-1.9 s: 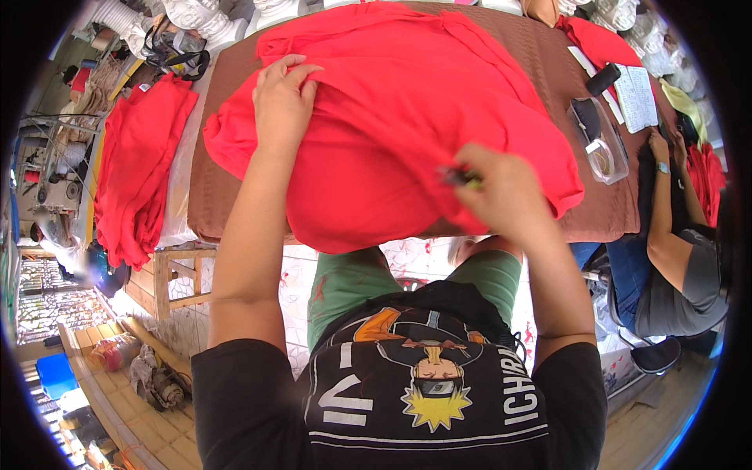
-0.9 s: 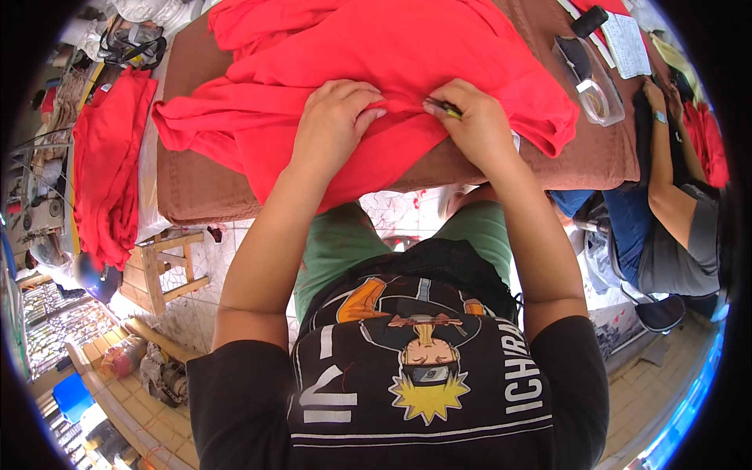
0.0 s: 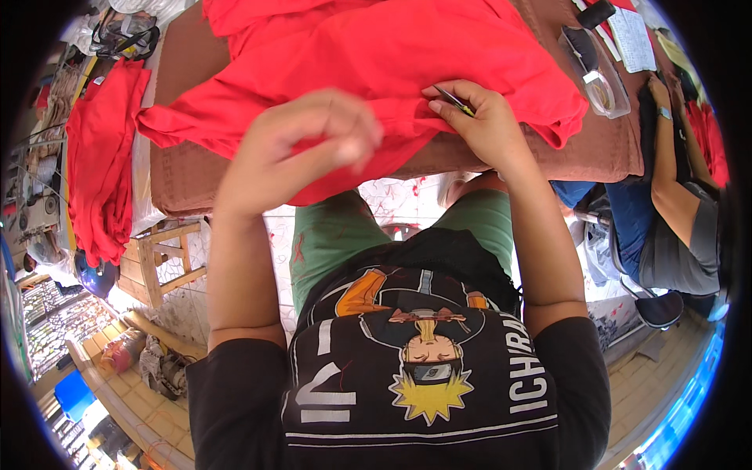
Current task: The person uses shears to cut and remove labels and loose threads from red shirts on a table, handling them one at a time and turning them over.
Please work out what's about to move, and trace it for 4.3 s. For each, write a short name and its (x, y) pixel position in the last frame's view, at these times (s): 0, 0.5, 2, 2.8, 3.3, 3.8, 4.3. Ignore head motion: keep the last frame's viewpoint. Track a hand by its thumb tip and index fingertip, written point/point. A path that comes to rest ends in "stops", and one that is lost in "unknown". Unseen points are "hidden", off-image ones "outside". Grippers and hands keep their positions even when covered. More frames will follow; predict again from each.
red shirt: (370, 70) (340, 93) (363, 84) (359, 82) (354, 76) (357, 84) (357, 84)
yellow-handled thread snips: (456, 102) (463, 97) (428, 128) (395, 216) (395, 133) (429, 114) (469, 88)
left hand: (348, 130)/(356, 148) (196, 89)/(198, 82) (363, 151)/(362, 130) (358, 122)/(353, 124) (355, 119)/(353, 125) (352, 193)/(350, 182) (265, 241)/(286, 204)
right hand: (432, 105)/(428, 92) (438, 100)/(433, 91) (405, 135)/(397, 118) (387, 220)/(385, 203) (388, 141)/(390, 129) (417, 123)/(416, 104) (453, 96)/(462, 79)

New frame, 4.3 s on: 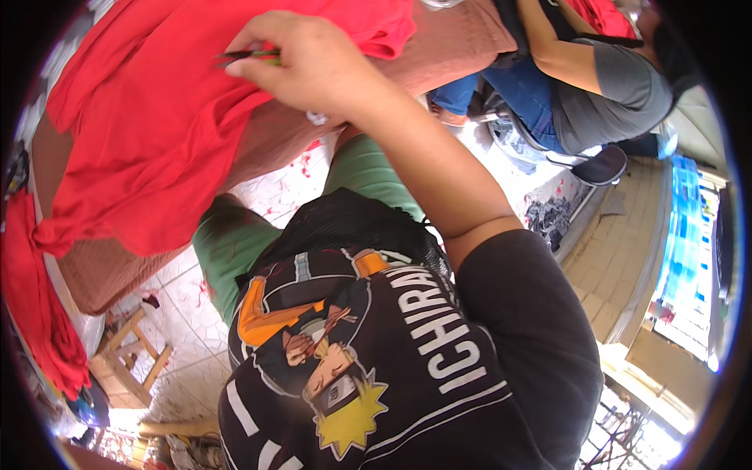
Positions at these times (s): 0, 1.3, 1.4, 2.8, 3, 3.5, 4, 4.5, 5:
red shirt: (176, 117) (176, 117) (176, 117) (187, 104) (179, 112) (173, 108) (179, 110) (180, 105) (180, 113)
yellow-handled thread snips: (253, 55) (271, 53) (270, 52) (245, 106) (241, 107) (231, 122) (249, 124) (256, 93) (245, 59)
left hand: (109, 307)/(103, 268) (165, 366)/(169, 335) (165, 369)/(170, 340) (193, 130)/(193, 128) (189, 133)/(192, 128) (182, 159)/(189, 169) (176, 146)/(195, 141) (214, 147)/(215, 115) (228, 137)/(223, 129)
right hand: (236, 72)/(245, 51) (251, 66)/(255, 44) (252, 65)/(254, 41) (234, 118)/(227, 103) (229, 125)/(232, 102) (221, 136)/(229, 115) (236, 137)/(234, 123) (238, 114)/(239, 119) (219, 82)/(212, 84)

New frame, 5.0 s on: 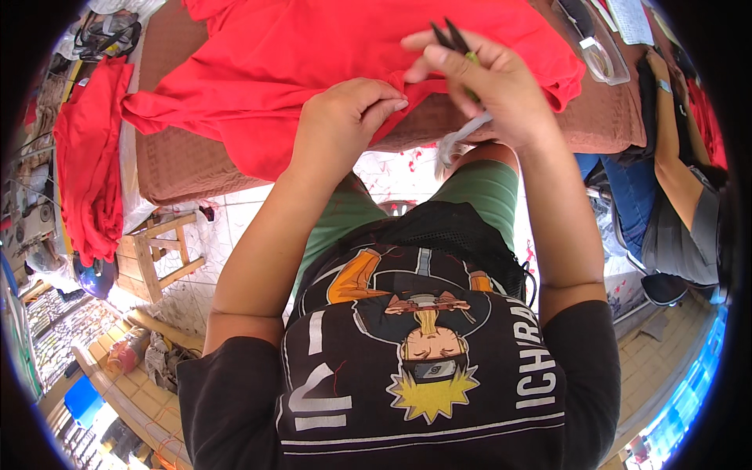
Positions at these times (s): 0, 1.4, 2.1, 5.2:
red shirt: (347, 56) (345, 60) (341, 61) (295, 45)
yellow-handled thread snips: (458, 49) (428, 84) (413, 113) hidden
left hand: (398, 106)/(395, 96) (373, 132)/(363, 123) (378, 146)/(372, 139) unknown
right hand: (429, 55)/(412, 52) (411, 91)/(408, 77) (410, 122)/(413, 99) unknown

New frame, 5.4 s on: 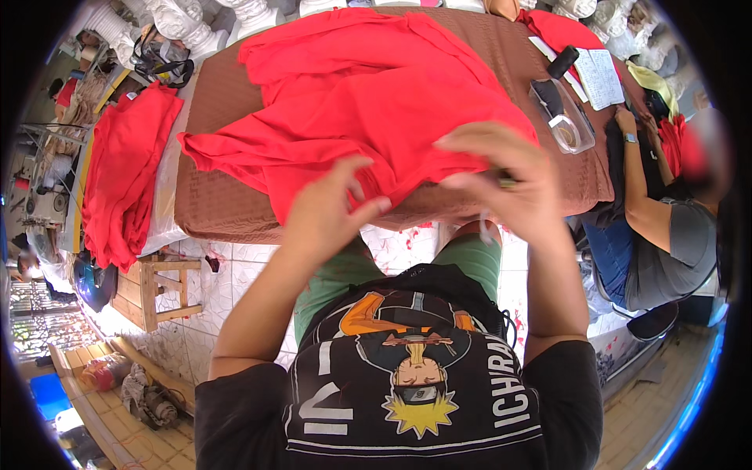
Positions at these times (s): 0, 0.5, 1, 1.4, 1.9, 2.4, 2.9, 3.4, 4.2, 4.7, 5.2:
red shirt: (370, 129) (383, 104) (375, 112) (370, 116) (378, 112) (377, 114) (377, 115) (377, 116) (383, 110) (387, 99) (385, 106)
yellow-handled thread snips: (503, 177) (441, 161) (483, 131) (470, 141) (478, 154) (448, 163) (441, 164) (452, 158) (465, 158) (460, 162) (477, 155)
left hand: (374, 203)/(362, 168) (382, 145)/(374, 121) (387, 169)/(399, 138) (403, 173)/(403, 130) (408, 171)/(408, 133) (408, 171)/(405, 132) (411, 174)/(407, 131) (412, 176)/(411, 134) (407, 158)/(397, 142) (411, 151)/(415, 123) (418, 153)/(415, 143)
right hand: (455, 190)/(451, 148) (424, 158)/(422, 142) (444, 118)/(451, 116) (436, 135)/(437, 122) (434, 157)/(440, 141) (439, 172)/(443, 150) (436, 173)/(441, 154) (443, 164)/(446, 144) (434, 157)/(437, 132) (425, 161)/(428, 151) (439, 147)/(443, 141)

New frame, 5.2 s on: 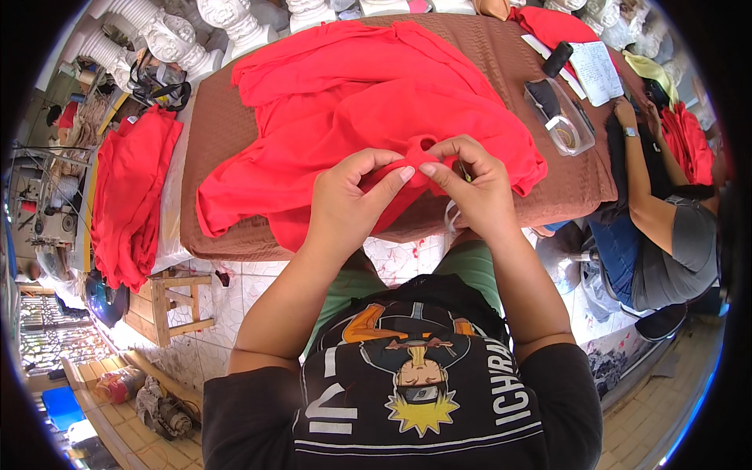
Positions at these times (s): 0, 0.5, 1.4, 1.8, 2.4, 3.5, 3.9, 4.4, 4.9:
red shirt: (370, 127) (369, 133) (362, 134) (374, 145) (367, 142) (316, 26) (357, 125) (349, 142) (275, 66)
yellow-handled thread snips: (464, 170) (449, 168) (559, 130) (549, 149) (543, 169) hidden hidden (471, 138) hidden
left hand: (404, 174)/(401, 163) (399, 167)/(402, 160) (196, 68)/(191, 63) (288, 132)/(280, 119) (276, 132)/(280, 133) unknown
right hand: (425, 166)/(429, 158) (437, 180)/(441, 145) (538, 136)/(552, 113) (534, 142)/(545, 129) (542, 160)/(534, 162) unknown

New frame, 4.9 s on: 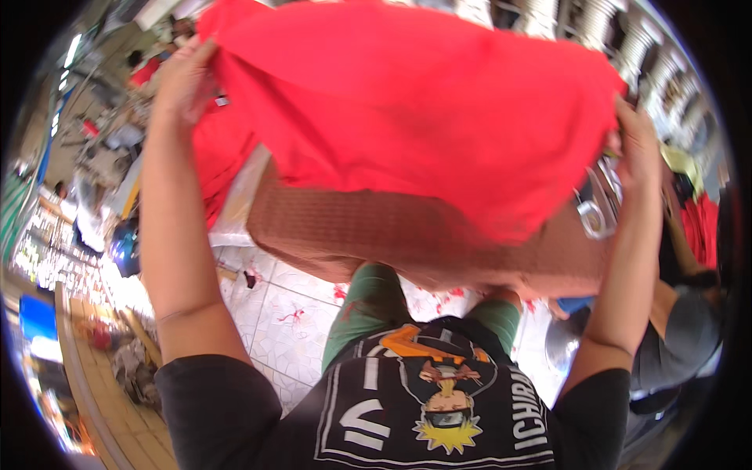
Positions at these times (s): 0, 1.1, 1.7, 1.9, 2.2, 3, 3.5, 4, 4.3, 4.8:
red shirt: (405, 112) (212, 110) (226, 173) stops
yellow-handled thread snips: hidden (318, 82) (597, 118) (576, 177) (564, 203) (518, 139) (515, 137) (516, 136) (544, 175) (541, 233)
red shirt: (445, 138) (445, 138) (445, 138) (445, 138) (445, 138) (431, 135) (434, 132) (442, 135) (452, 126) (469, 182)
left hand: (213, 31)/(225, 25) (101, 161)/(106, 161) (235, 91)/(232, 86) (403, 155)/(404, 147) (557, 447)/(584, 435) (454, 241)/(455, 217) (455, 236)/(455, 213) (454, 239)/(456, 216) (451, 237)/(451, 214) (456, 242)/(451, 236)
right hand: (614, 87)/(609, 99) (299, 95)/(302, 86) (582, 125)/(577, 114) (559, 194)/(553, 187) (558, 205)/(557, 200) (510, 135)/(517, 136) (506, 140)/(513, 141) (506, 136)/(512, 134) (524, 181)/(522, 180) (529, 237)/(527, 232)

